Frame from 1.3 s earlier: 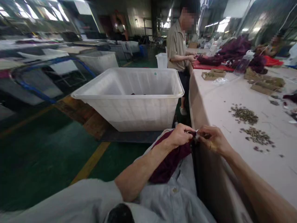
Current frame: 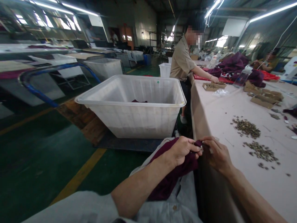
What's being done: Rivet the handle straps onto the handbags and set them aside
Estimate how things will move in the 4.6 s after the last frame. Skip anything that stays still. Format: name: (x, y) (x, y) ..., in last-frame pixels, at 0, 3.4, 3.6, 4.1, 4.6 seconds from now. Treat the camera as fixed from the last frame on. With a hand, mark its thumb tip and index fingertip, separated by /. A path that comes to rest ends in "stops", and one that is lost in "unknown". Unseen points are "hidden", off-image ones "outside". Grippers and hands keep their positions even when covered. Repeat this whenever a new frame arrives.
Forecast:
maroon handbag: (173, 172) (170, 151) (166, 152) stops
left hand: (202, 151)/(202, 151) (198, 142)/(200, 142) (198, 142)/(199, 140) (197, 142)/(199, 142) (197, 144)/(200, 144)
right hand: (204, 148)/(203, 145) (236, 138)/(238, 140) (214, 139)/(213, 139) (203, 140)/(203, 141) (203, 140)/(203, 142)

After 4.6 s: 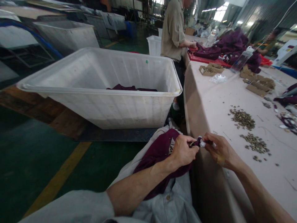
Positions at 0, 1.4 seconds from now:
maroon handbag: (160, 159) (164, 170)
left hand: (198, 149)/(201, 148) (192, 152)/(194, 145)
right hand: (205, 144)/(205, 146) (202, 151)/(197, 146)

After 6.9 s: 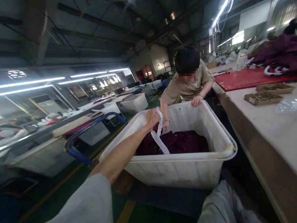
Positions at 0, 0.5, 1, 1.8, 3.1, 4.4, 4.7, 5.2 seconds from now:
maroon handbag with white-wrapped handle: (153, 142) (156, 147) (180, 191) hidden hidden hidden hidden outside

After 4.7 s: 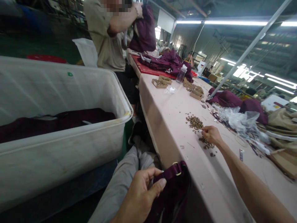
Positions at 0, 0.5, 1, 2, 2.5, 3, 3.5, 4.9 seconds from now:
maroon handbag with white-wrapped handle: (173, 197) outside outside outside outside outside outside outside
left hand: (168, 178)/(167, 182) (162, 185)/(162, 185) (162, 195)/(163, 191) (168, 202)/(170, 197) (170, 206)/(174, 202) (157, 205)/(159, 192) (167, 192)/(166, 199) (174, 191)/(174, 197)
right hand: (200, 132)/(203, 134) (202, 134)/(205, 136) (198, 143)/(197, 141) (180, 199)/(175, 198) (180, 194)/(181, 200) (174, 194)/(172, 195) (179, 197)/(174, 198) (220, 155)/(216, 152)

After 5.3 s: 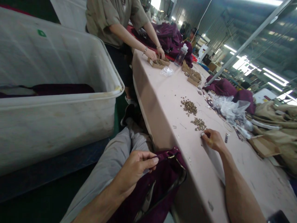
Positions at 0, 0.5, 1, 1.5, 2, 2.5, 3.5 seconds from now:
maroon handbag with white-wrapped handle: (155, 189) (155, 187) (155, 185) (151, 186) (151, 196) outside outside
left hand: (161, 160)/(160, 166) (161, 160)/(159, 165) (159, 157)/(158, 163) (157, 156)/(156, 162) (159, 162)/(158, 165) (156, 176)/(158, 172) (161, 186)/(162, 177)
right hand: (205, 135)/(205, 136) (211, 139)/(210, 140) (211, 138)/(210, 138) (211, 138)/(211, 137) (210, 139)/(210, 139) unknown

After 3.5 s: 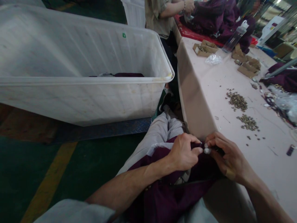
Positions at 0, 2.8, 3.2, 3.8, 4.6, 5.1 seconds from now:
maroon handbag with white-wrapped handle: (174, 189) (202, 187) (193, 177) (192, 175) (215, 165) (220, 159)
left hand: (202, 151)/(203, 146) (200, 148)/(204, 146) (189, 147)/(196, 138) (194, 145)/(190, 138) (208, 145)/(202, 147) (208, 143)/(199, 142)
right hand: (211, 151)/(209, 151) (240, 139)/(230, 132) (238, 148)/(238, 153) (235, 145)/(226, 145) (248, 139)/(241, 139) (251, 125)/(248, 123)

